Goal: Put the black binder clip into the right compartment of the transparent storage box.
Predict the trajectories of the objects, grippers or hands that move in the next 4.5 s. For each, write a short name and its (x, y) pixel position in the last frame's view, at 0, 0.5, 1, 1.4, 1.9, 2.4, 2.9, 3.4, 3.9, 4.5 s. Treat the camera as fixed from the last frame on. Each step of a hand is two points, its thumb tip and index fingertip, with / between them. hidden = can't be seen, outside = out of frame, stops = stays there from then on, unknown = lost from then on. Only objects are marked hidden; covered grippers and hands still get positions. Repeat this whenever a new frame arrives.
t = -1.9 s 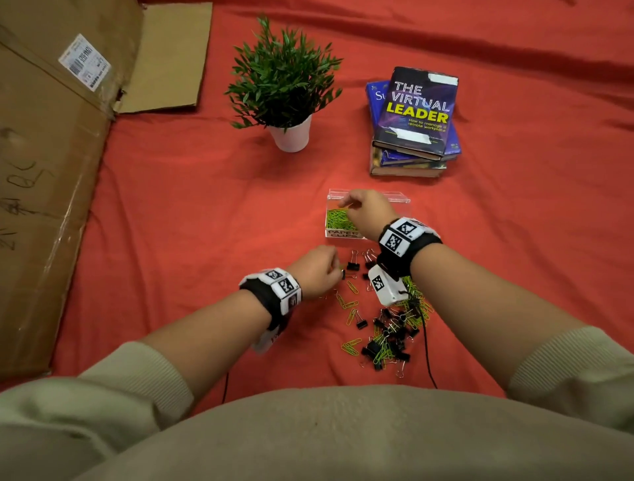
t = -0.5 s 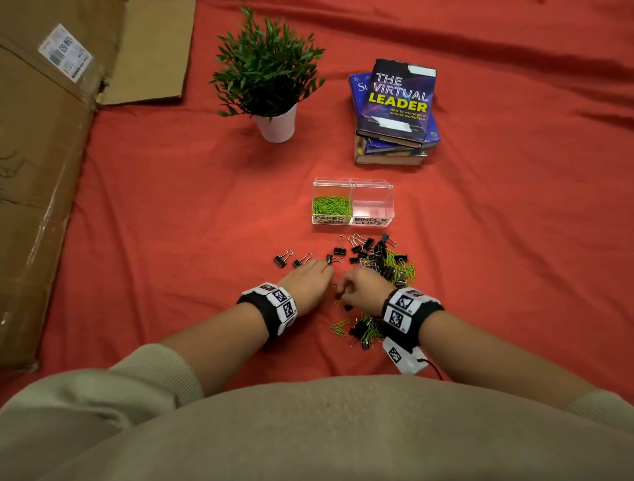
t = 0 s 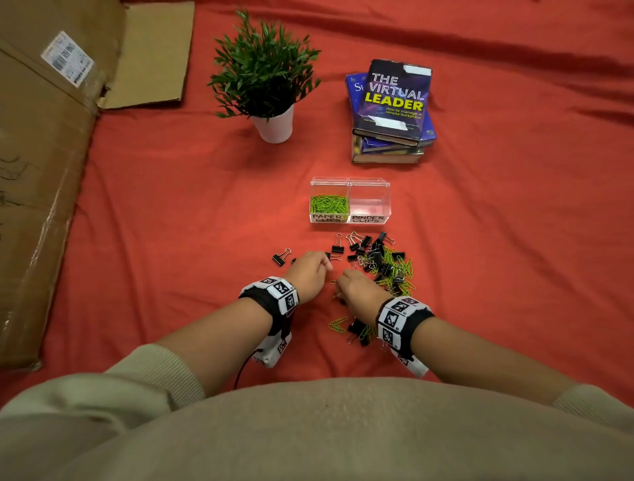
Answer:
bunch of green paper clips: (351, 283) (365, 267) hidden hidden hidden hidden hidden hidden (381, 292) hidden
black binder clip: (347, 301) (347, 301) (347, 297) (345, 280) stops
left hand: (319, 264)/(329, 268) (338, 283)/(331, 277) (321, 284)/(333, 283) (343, 328)/(340, 313) (332, 306)/(327, 301) (321, 280)/(333, 281) (339, 290)/(333, 282) (330, 290)/(329, 288) (334, 276)/(347, 284) (352, 310)/(339, 289)
right hand: (343, 293)/(340, 293) (369, 266)/(359, 262) (344, 301)/(351, 308) (371, 315)/(363, 308) (352, 302)/(357, 300) (366, 300)/(365, 301) (380, 296)/(375, 293) (379, 287)/(378, 290) (370, 282)/(363, 289) (368, 326)/(367, 313)

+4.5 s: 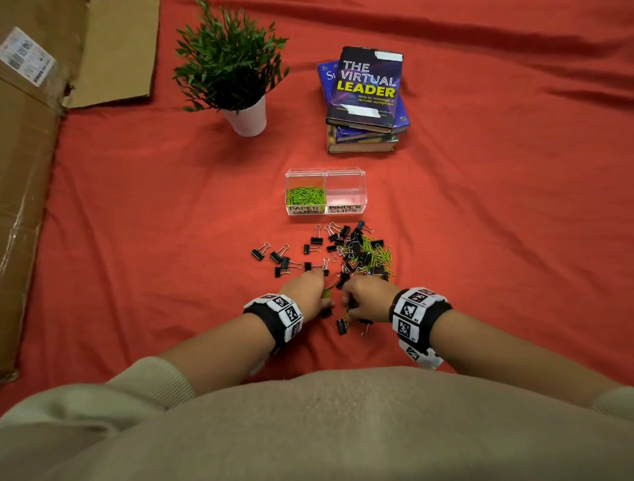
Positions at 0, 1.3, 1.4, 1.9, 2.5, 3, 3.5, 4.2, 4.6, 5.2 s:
bunch of green paper clips: hidden (353, 244) (349, 227) (302, 183) hidden hidden hidden hidden hidden hidden
left hand: (333, 300)/(320, 280) (302, 191)/(303, 186) (302, 195)/(307, 190) (315, 267)/(323, 262) (339, 295)/(333, 280) (329, 280)/(334, 277) (345, 311)/(349, 306) (327, 296)/(327, 296) (325, 278)/(334, 277) (332, 310)/(333, 302)
right hand: (348, 314)/(348, 302) (344, 236)/(343, 241) (339, 218)/(338, 221) (306, 186)/(299, 187) (351, 296)/(359, 302) (348, 315)/(350, 309) (371, 294)/(363, 290) (374, 293)/(368, 293) (378, 296)/(377, 297) (386, 286)/(385, 280)

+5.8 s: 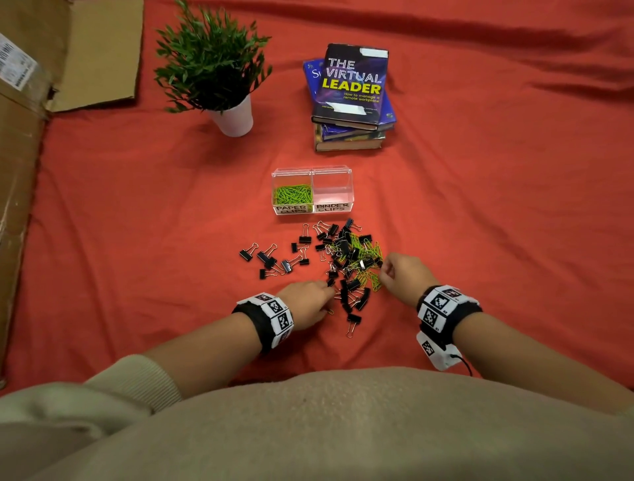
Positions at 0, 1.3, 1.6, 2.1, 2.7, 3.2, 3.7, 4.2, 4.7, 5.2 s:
bunch of green paper clips: hidden (399, 253) (374, 250) hidden hidden (371, 243) (313, 185) (292, 182) hidden hidden
left hand: (325, 307)/(328, 297) (344, 236)/(339, 239) (339, 251)/(333, 248) (332, 248)/(326, 245) (302, 249)/(295, 242) (318, 249)/(327, 245) (311, 248)/(308, 243) (284, 216)/(280, 217) (301, 188)/(301, 181) (338, 241)/(344, 230)
right hand: (384, 272)/(386, 273) (394, 243)/(389, 242) (370, 254)/(373, 255) (379, 254)/(387, 259) (371, 258)/(374, 255) (362, 250)/(363, 253) (308, 185)/(309, 190) (303, 185)/(285, 181) (357, 230)/(353, 230) (351, 244)/(353, 243)

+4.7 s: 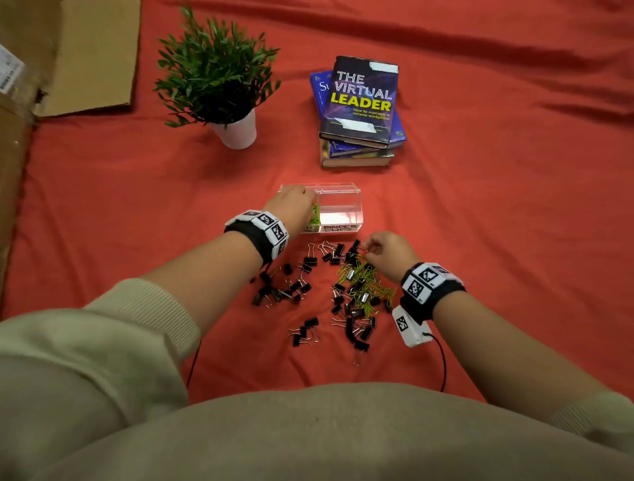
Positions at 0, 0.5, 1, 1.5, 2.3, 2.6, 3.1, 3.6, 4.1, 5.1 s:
left hand: (308, 209)/(308, 201) (345, 264)/(352, 252) (334, 269)/(330, 259) (351, 269)/(348, 257) (339, 270)/(348, 261) (325, 272)/(340, 265) (330, 277)/(341, 267) (332, 259)/(339, 261) (334, 262)/(333, 256) (356, 279)/(342, 260)
right hand: (366, 253)/(361, 253) (358, 267)/(360, 266) (364, 274)/(364, 275) (386, 257)/(379, 250) (370, 268)/(376, 270) (374, 261)/(370, 260) (371, 285)/(369, 272) (373, 285)/(369, 282) (390, 265)/(379, 261) (371, 281)/(379, 277)

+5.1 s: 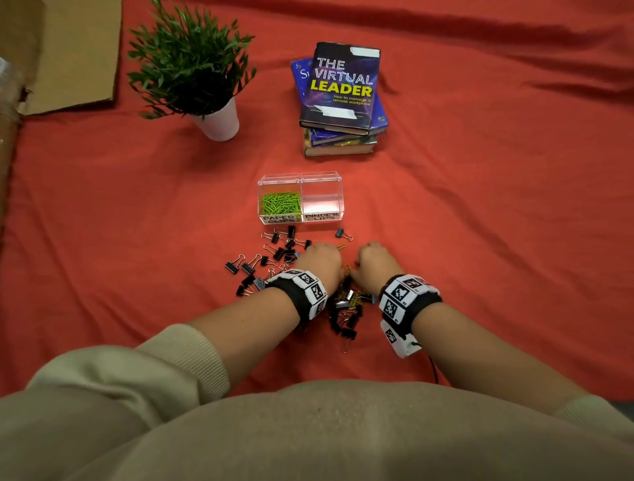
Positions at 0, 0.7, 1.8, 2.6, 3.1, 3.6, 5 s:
bunch of green paper clips: hidden (353, 256) hidden hidden hidden hidden (340, 261)
left hand: (339, 267)/(325, 249) (322, 266)/(316, 255) (287, 180)/(284, 190) (280, 207)/(284, 196) (304, 260)/(298, 251) (291, 263)/(301, 250) (307, 270)/(310, 270)
right hand: (354, 269)/(363, 265) (347, 255)/(347, 255) (342, 227)/(332, 229) (335, 242)/(324, 243) (345, 265)/(350, 268) (346, 259)/(344, 271) (338, 270)/(337, 263)

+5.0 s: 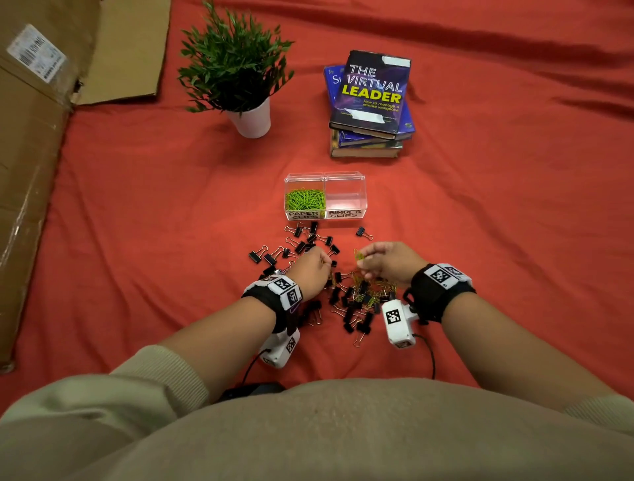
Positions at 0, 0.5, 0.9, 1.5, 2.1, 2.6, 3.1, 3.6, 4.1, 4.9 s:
bunch of green paper clips: (361, 257) hidden hidden hidden (404, 263) hidden hidden hidden (392, 270) (392, 282)
left hand: (327, 264)/(330, 264) (318, 268)/(335, 274) (332, 281)/(326, 278) (324, 279)/(320, 276) (331, 246)/(337, 256) (347, 256)/(360, 266) (341, 269)/(343, 269) (358, 278)/(363, 275) (361, 284)/(357, 273) (370, 282)/(359, 283)
right hand: (358, 266)/(357, 259) (360, 260)/(362, 269) (358, 276)/(362, 281) (356, 277)/(363, 282) (398, 255)/(393, 259) (376, 266)/(379, 270) (387, 284)/(390, 269) (383, 284)/(386, 275) (387, 271)/(381, 266) (382, 296)/(385, 292)

